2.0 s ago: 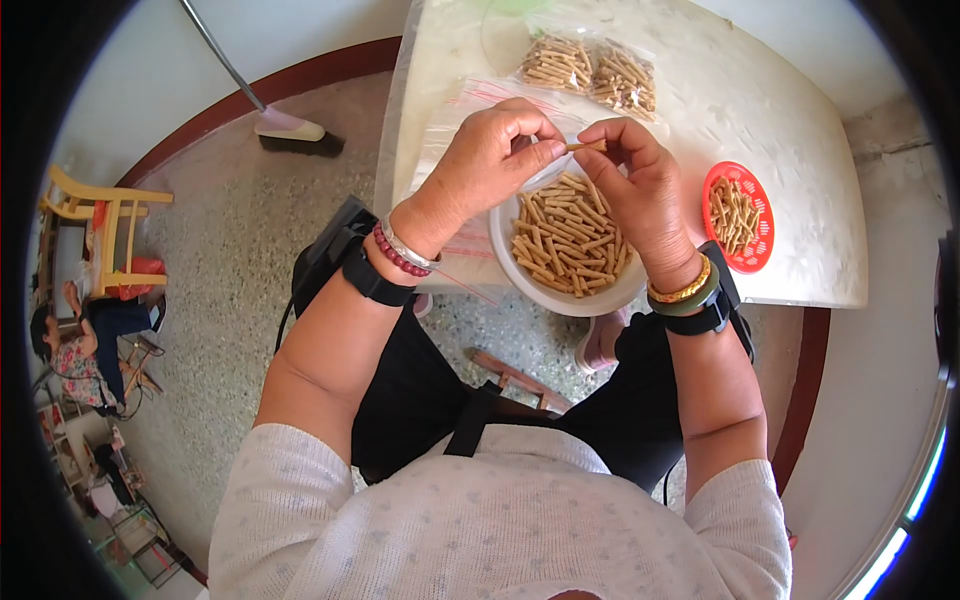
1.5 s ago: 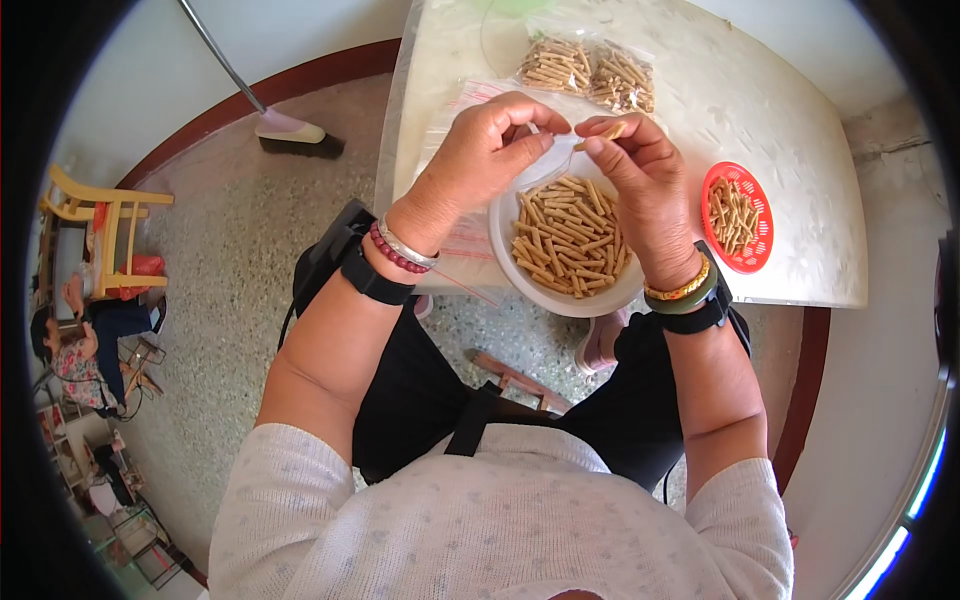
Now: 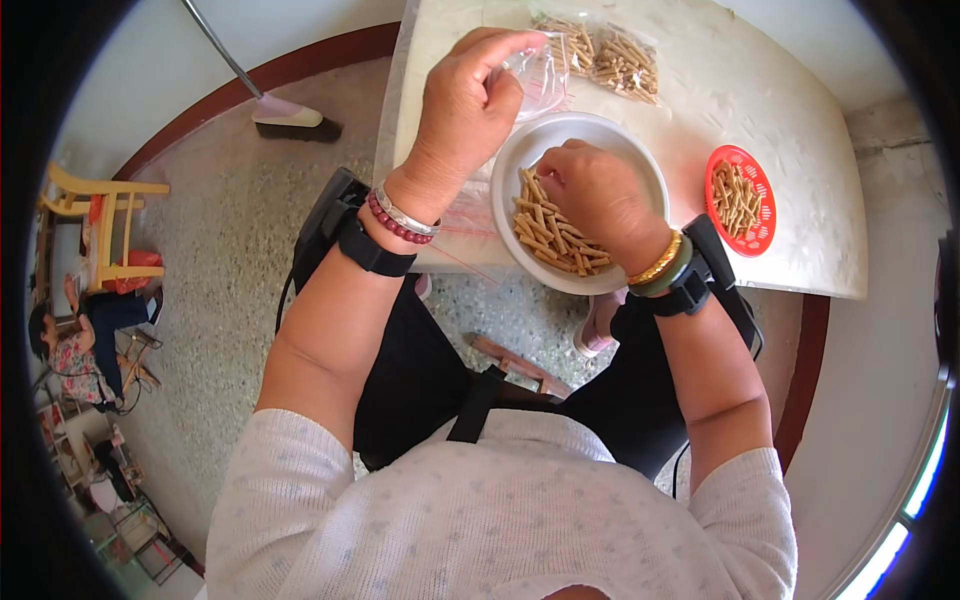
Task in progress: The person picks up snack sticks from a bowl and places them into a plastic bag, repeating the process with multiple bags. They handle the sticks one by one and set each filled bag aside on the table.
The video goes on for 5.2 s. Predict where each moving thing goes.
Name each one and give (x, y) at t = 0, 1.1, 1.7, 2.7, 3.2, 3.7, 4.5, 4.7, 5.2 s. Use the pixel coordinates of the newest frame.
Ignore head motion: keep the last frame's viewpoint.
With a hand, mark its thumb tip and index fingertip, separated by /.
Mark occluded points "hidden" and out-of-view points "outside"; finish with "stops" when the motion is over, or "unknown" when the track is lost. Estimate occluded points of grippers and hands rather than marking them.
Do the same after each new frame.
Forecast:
clear plastic zip bag: (533, 78) (555, 102) (541, 143) (539, 100) (500, 51) (547, 95) (555, 104) stops
left hand: (502, 73)/(539, 38) (560, 117)/(558, 116) (570, 131)/(575, 127) (538, 99)/(569, 69) (481, 56)/(502, 9) (519, 94)/(556, 64) (527, 109)/(566, 79) (528, 108)/(568, 81) (534, 110)/(566, 90)
right hand: (548, 175)/(551, 174) (577, 145)/(586, 136) (582, 129)/(584, 120) (557, 124)/(563, 105) (563, 150)/(560, 147) (542, 214)/(557, 210) (537, 216)/(542, 212) (540, 217)/(544, 215) (589, 122)/(597, 115)

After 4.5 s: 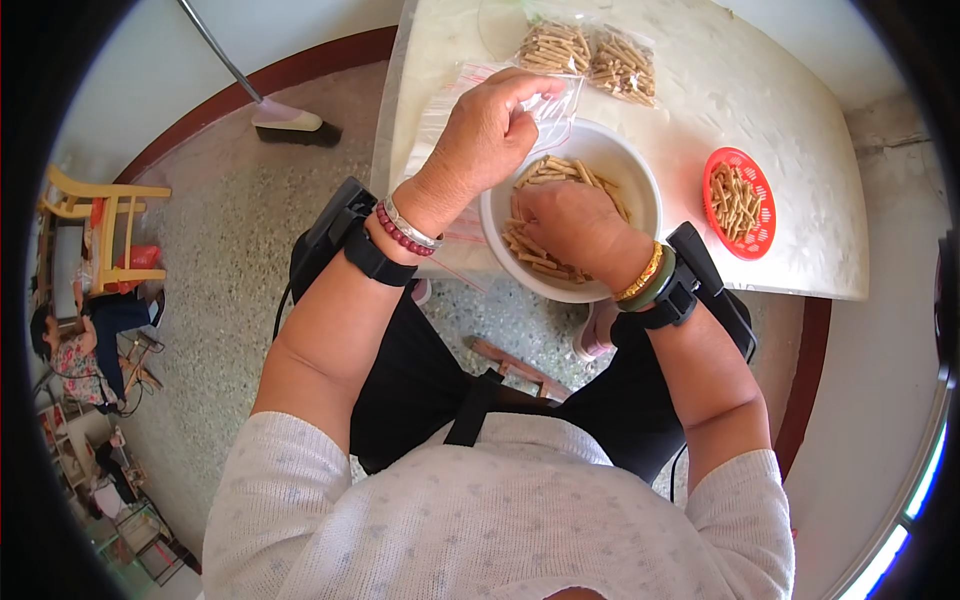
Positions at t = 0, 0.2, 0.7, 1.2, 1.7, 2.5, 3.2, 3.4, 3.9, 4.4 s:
clear plastic zip bag: (549, 109) (550, 111) (550, 111) (549, 144) (543, 157) (545, 136) (525, 102) (509, 95) (523, 92) (508, 103)
tan snack stick: hidden hidden (573, 125) (583, 123) (580, 118) (593, 111) hidden hidden hidden hidden
left hand: (520, 115)/(559, 84) (521, 114)/(561, 86) (528, 116)/(559, 95) (567, 140)/(563, 127) (569, 137)/(566, 123) (540, 121)/(568, 97) (520, 101)/(553, 65) (494, 85)/(523, 47) (516, 99)/(536, 52) (480, 70)/(491, 34)
right hand: (533, 222)/(537, 217) (536, 223)/(540, 221) (583, 127)/(591, 120) (583, 122)/(593, 112) (571, 130)/(575, 115) (583, 117)/(581, 104) (555, 113)/(547, 97) (556, 123)/(539, 115) (545, 131)/(545, 122) (545, 141)/(542, 138)

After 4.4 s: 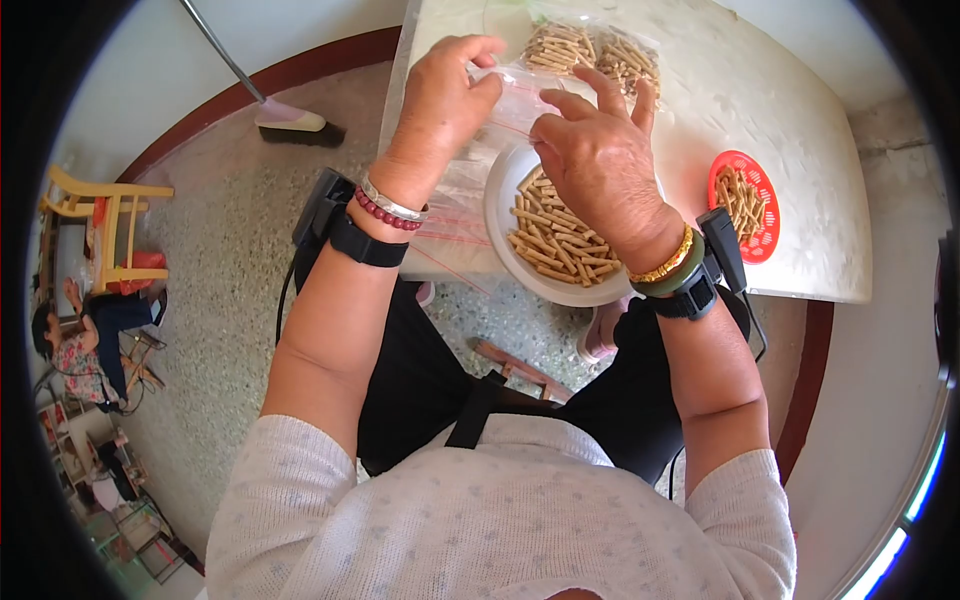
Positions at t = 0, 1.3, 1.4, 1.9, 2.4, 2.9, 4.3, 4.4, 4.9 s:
clear plastic zip bag: (514, 105) hidden hidden hidden hidden hidden (541, 116) (548, 118) (539, 121)
left hand: (486, 72)/(497, 35) (499, 81)/(500, 61) (504, 86)/(505, 64) (493, 88)/(510, 54) (510, 84)/(518, 70) (519, 79)/(527, 65) (528, 88)/(525, 78) stops
right hand: (551, 144)/(548, 140) (522, 164)/(526, 123) (518, 177)/(523, 148) (530, 156)/(537, 118) (529, 173)/(545, 161) (519, 177)/(530, 164) (561, 147)/(563, 122) (605, 119)/(611, 110) (608, 181)/(613, 180)

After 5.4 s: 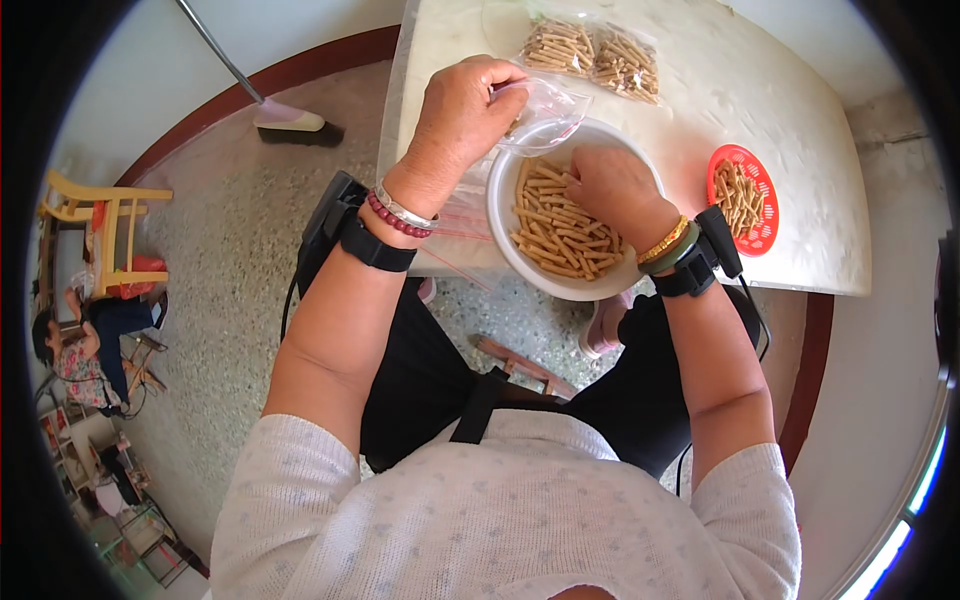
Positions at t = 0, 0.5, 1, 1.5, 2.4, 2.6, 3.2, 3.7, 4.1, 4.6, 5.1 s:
tan snack stick: hidden (570, 200) (599, 177) (621, 102) hidden hidden hidden hidden hidden hidden hidden
left hand: (525, 88)/(520, 80) (526, 93)/(532, 61) (535, 102)/(540, 71) (529, 87)/(532, 73) (524, 73)/(525, 68) (522, 74)/(522, 69) (513, 69)/(516, 64) (521, 74)/(521, 71) stops
right hand: (577, 185)/(585, 179) (594, 194)/(587, 188) (601, 186)/(576, 166) (624, 113)/(619, 100) (581, 154)/(582, 150) (569, 189)/(557, 189) (551, 191)/(548, 192) (578, 163)/(556, 156) (577, 160)/(553, 165) (574, 162)/(551, 156) (581, 162)/(566, 150)

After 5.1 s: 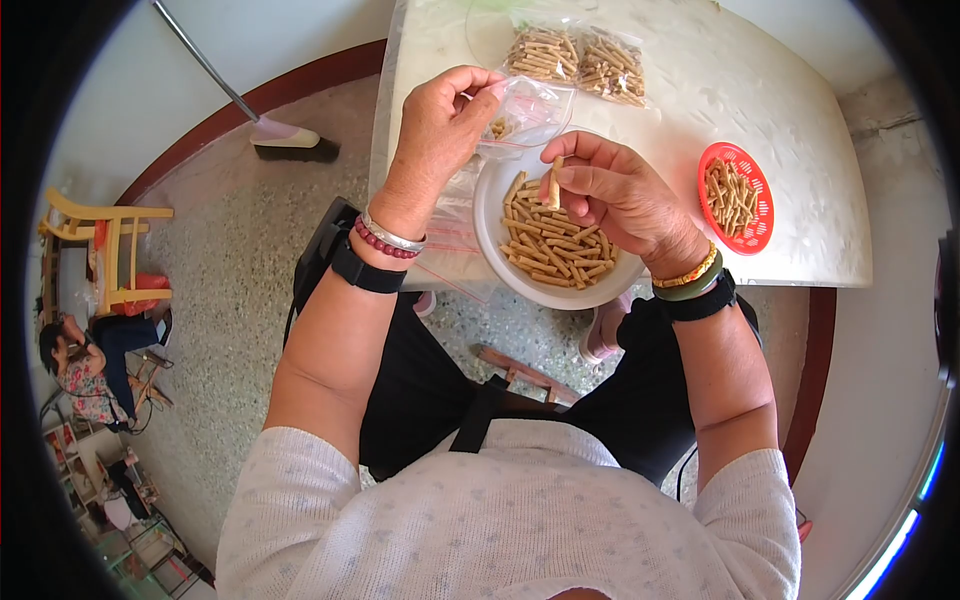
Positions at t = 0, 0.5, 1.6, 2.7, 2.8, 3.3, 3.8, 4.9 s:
clear plastic zip bag: (526, 117) (526, 117) (477, 99) (528, 116) (532, 120) (538, 126) (532, 120) (509, 82)
tan snack stick: (555, 181) (553, 157) hidden hidden hidden hidden hidden hidden
tan snack stick: hidden hidden hidden (543, 183) (548, 178) (579, 157) (582, 149) (587, 132)
left hand: (502, 90)/(504, 86) (503, 91)/(507, 87) (440, 57)/(452, 60) (503, 85)/(501, 81) (507, 89)/(505, 85) (516, 97)/(516, 92) (511, 92)/(511, 88) (488, 42)/(490, 42)
right hand: (560, 172)/(546, 160) (576, 142)/(574, 142) (570, 156)/(568, 155) (557, 195)/(550, 189) (555, 193)/(542, 186) (582, 167)/(563, 157) (575, 170)/(574, 154) (591, 139)/(566, 111)

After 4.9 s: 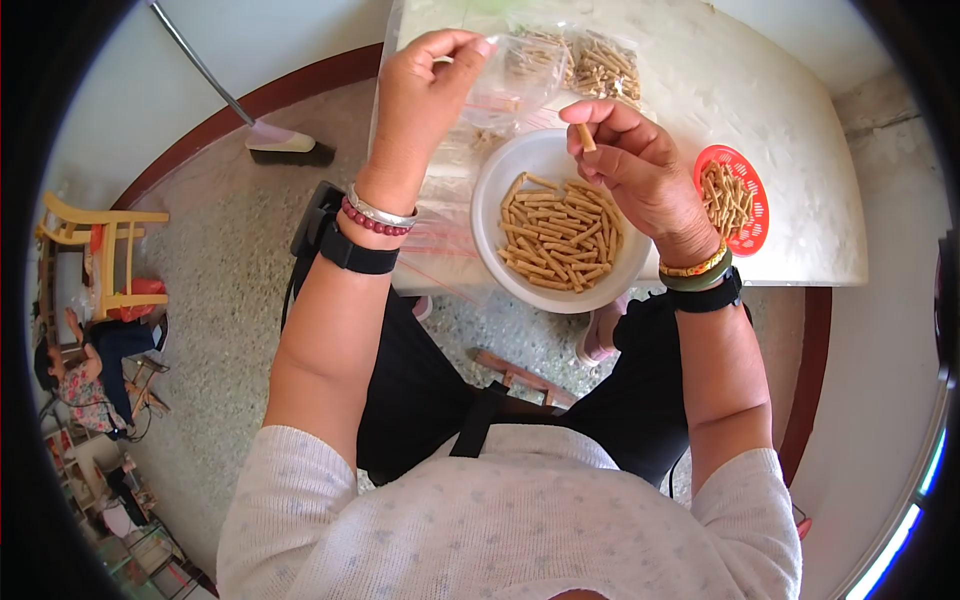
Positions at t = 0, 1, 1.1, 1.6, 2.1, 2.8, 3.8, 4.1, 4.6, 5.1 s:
clear plastic zip bag: (507, 87) (514, 113) (518, 113) (531, 119) (520, 116) (526, 120) (530, 124) (532, 123) (532, 122) (517, 108)
tan snack stick: (585, 136) (501, 128) (500, 130) hidden hidden hidden hidden hidden hidden hidden
tan snack stick: hidden hidden hidden hidden hidden hidden (597, 173) (606, 169) (611, 169) (510, 128)
left hand: (487, 47)/(489, 46) (507, 80)/(501, 79) (504, 80)/(498, 79) (510, 84)/(507, 83) (496, 80)/(496, 82) (506, 88)/(503, 87) (514, 92)/(511, 93) (517, 95)/(514, 94) (514, 92)/(511, 92) (505, 78)/(506, 80)
right hand: (589, 144)/(564, 116) (553, 109)/(533, 96) (568, 103)/(553, 92) (564, 185)/(558, 175) (584, 209)/(584, 212) (586, 218)/(584, 213) (613, 175)/(588, 164) (610, 170)/(592, 159) (609, 168)/(604, 156) (550, 109)/(541, 89)

